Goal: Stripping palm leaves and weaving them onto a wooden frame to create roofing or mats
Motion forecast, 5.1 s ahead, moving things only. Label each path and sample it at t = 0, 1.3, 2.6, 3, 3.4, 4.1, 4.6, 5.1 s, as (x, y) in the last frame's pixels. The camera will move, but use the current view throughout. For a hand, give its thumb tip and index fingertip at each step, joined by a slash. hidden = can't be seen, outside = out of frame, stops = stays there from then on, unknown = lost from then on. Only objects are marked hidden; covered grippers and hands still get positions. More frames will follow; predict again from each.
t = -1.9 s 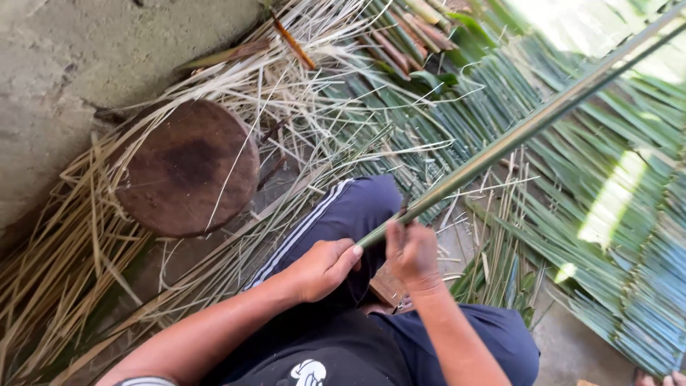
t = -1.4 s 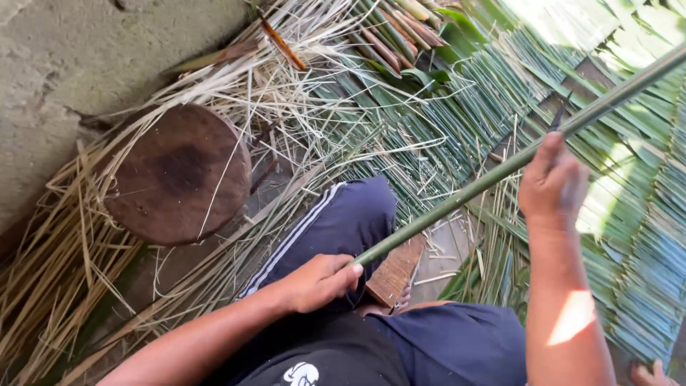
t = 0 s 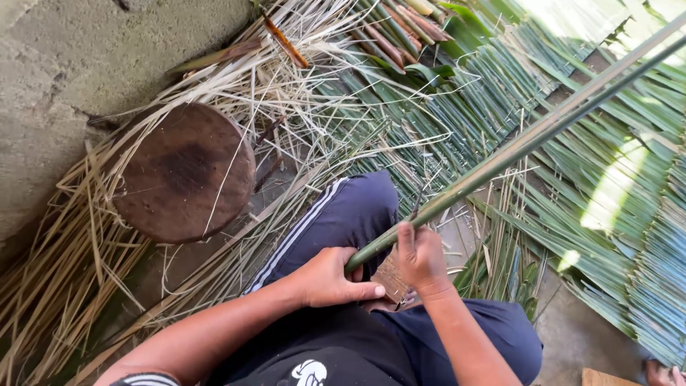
small knife: (413, 218) (457, 179) (585, 108) (605, 98) (547, 124) (465, 177) (424, 199) (470, 202)
long green palm stalk: (520, 148) (514, 139) (513, 162) (487, 170) (498, 166) (509, 159) stops
left hand: (380, 295)/(356, 283) (365, 265)/(343, 280) (336, 287)/(339, 259) (293, 296)/(269, 290) (298, 295)/(278, 292) (304, 297)/(284, 293) (306, 298)/(283, 295) (335, 284)/(324, 273)
right hand: (403, 226)/(403, 245) (440, 192)/(461, 212) (575, 111)/(552, 157) (620, 92)/(578, 147) (536, 127)/(540, 173) (434, 186)/(467, 216) (394, 214)/(433, 240) (459, 215)/(455, 222)

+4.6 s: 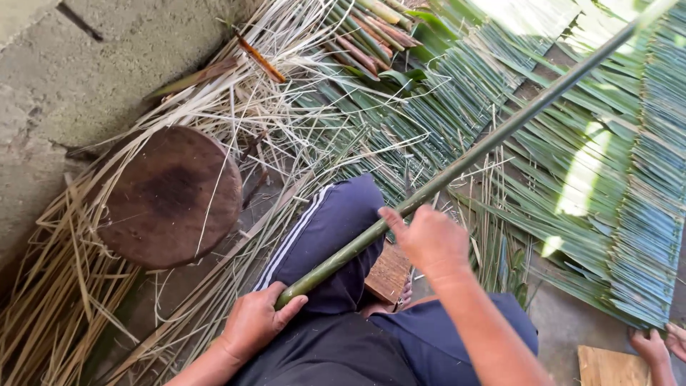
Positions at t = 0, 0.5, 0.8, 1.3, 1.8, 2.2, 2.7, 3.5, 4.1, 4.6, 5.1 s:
small knife: (408, 193) (452, 192) (471, 155) (480, 161) (479, 167) (486, 167) (465, 177) (441, 189) (439, 211) (434, 230) (426, 226)
long green palm stalk: (482, 148) (483, 146) (496, 123) (511, 137) (500, 156) (507, 152) (502, 143) (499, 146) (506, 152) (505, 162) (506, 156)
left hand: (303, 302)/(281, 302) (331, 284)/(319, 275) (371, 260)/(360, 245) (409, 251)/(399, 234) (393, 272)/(386, 252) (402, 257)/(395, 233) (399, 227)/(391, 228) (400, 225)/(394, 232) (411, 236)/(400, 231) (433, 245)/(412, 204) (417, 254)/(410, 239)
right hand: (382, 211)/(421, 232) (442, 205)/(440, 213) (461, 170)/(467, 167) (470, 160)/(471, 179) (479, 174)/(475, 184) (486, 189)/(493, 187) (462, 192)/(465, 189) (451, 218)/(452, 211) (428, 232)/(435, 233) (420, 246)/(433, 252) (422, 243)/(437, 248)

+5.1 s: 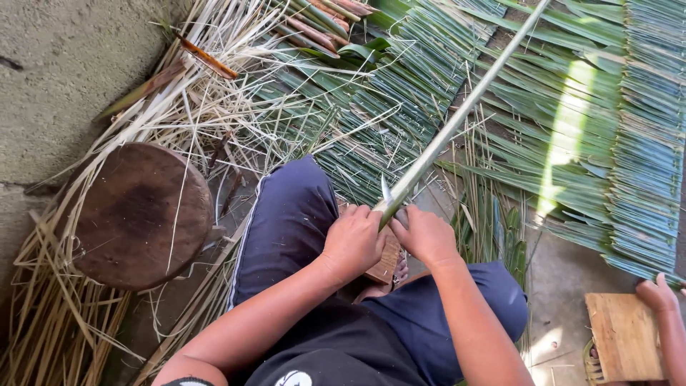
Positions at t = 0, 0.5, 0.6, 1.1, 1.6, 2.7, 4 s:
small knife: (392, 204) (395, 229) (402, 220) (433, 203) (532, 171) (381, 185) (383, 189)
long green palm stalk: (461, 116) (463, 125) (462, 126) (470, 117) (466, 123) (479, 95) (336, 163)
pale split palm strip: hidden (449, 110) (457, 108) (456, 99) (453, 100) (462, 85) (458, 79)
left hand: (385, 235)/(376, 220) (393, 219)/(388, 214) (394, 222)/(387, 216) (393, 209)/(391, 206) (392, 206)/(391, 211) (381, 193)/(380, 187) (173, 306)/(164, 304)
right hand: (389, 222)/(408, 224) (393, 241)/(401, 232) (399, 234)/(409, 227) (433, 227)/(438, 226) (509, 191)/(509, 201) (374, 195)/(382, 203) (375, 196)/(378, 203)

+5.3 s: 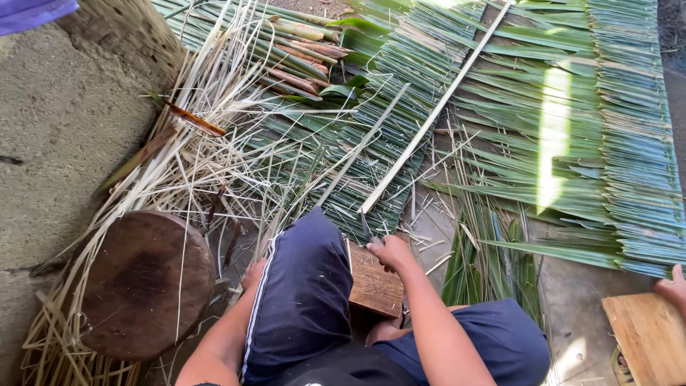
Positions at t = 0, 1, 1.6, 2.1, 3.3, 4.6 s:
small knife: (371, 234) (388, 222) (395, 225) (388, 230) (468, 206) (452, 196)
long green palm stalk: (322, 202) (232, 332) (280, 228) (271, 247) (349, 322) (344, 310)
left hand: (266, 266)/(266, 265) (223, 377)/(217, 382) (270, 282)/(267, 280) (281, 266)/(278, 261) (336, 328)/(331, 352) (333, 319)/(326, 338)
right hand: (369, 249)/(378, 255) (370, 232)/(377, 235) (391, 226)/(391, 224) (385, 235)/(385, 232) (442, 216)/(438, 223) (433, 195)/(430, 209)

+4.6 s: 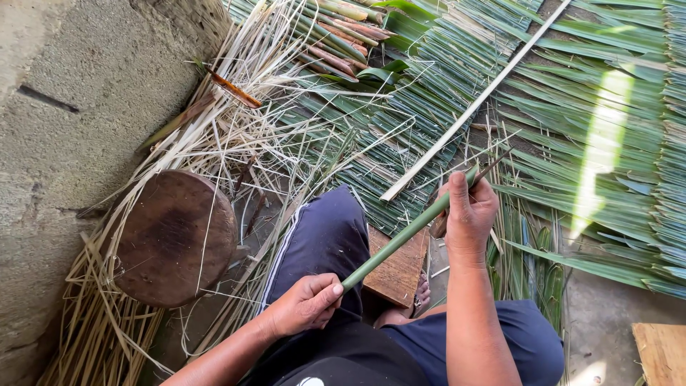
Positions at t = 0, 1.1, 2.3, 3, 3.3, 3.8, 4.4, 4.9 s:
small knife: (478, 178) (478, 176) (456, 205) (452, 162) (459, 153) (402, 172) (457, 108) (478, 124)
long green palm stalk: (354, 279) (354, 279) (348, 278) (379, 243) (386, 235) (385, 205) (365, 210) (394, 205)
left hand: (341, 288)/(333, 305) (344, 287)/(334, 304) (339, 282)/(329, 301) (358, 261)/(349, 282) (365, 251)/(358, 273) (366, 220)/(359, 242) (314, 255)/(307, 282) (345, 244)/(336, 271)
right hand: (458, 174)/(453, 190) (458, 171)/(452, 190) (478, 182)/(445, 207) (444, 176)/(443, 195) (445, 169)/(438, 195) (387, 189)/(393, 208) (451, 111)/(444, 157) (464, 134)/(459, 163)

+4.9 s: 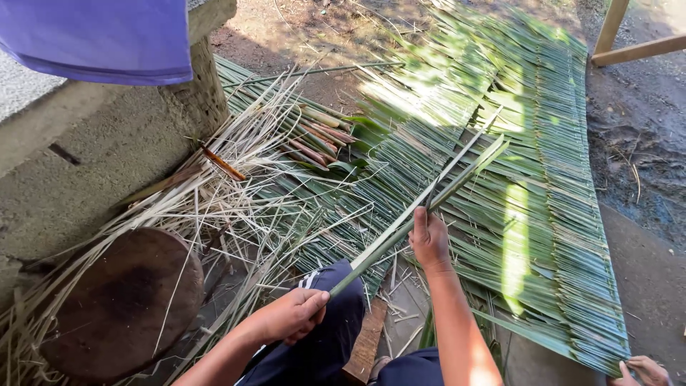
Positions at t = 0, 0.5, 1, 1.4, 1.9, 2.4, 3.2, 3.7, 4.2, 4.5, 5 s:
small knife: (429, 204) (425, 202) (405, 212) (389, 223) (373, 226) (432, 205) (444, 208) (417, 216) (408, 220) (388, 227) (382, 225)
long green palm stalk: (370, 261) (371, 254) (370, 247) (366, 247) (370, 239) (403, 231) (418, 231) (419, 223) (418, 215) (409, 212) (398, 216)
left hand: (329, 293)/(319, 318) (339, 277)/(330, 303) (344, 264)/(340, 291) (345, 261)/(341, 288) (344, 260)/(340, 286) (319, 296)/(321, 309) (319, 311)/(312, 329) (332, 303)/(325, 321) (337, 294)/(335, 310) (336, 286)/(335, 301) (339, 282)/(338, 298)
right hand: (420, 209)/(417, 232) (417, 208)/(410, 229) (390, 220)/(396, 233) (373, 229)/(386, 242) (369, 231)/(363, 258) (437, 206)/(418, 231) (439, 214)/(423, 232) (418, 226)/(406, 247) (399, 230)/(396, 254) (374, 243)/(379, 259) (388, 224)/(372, 260)

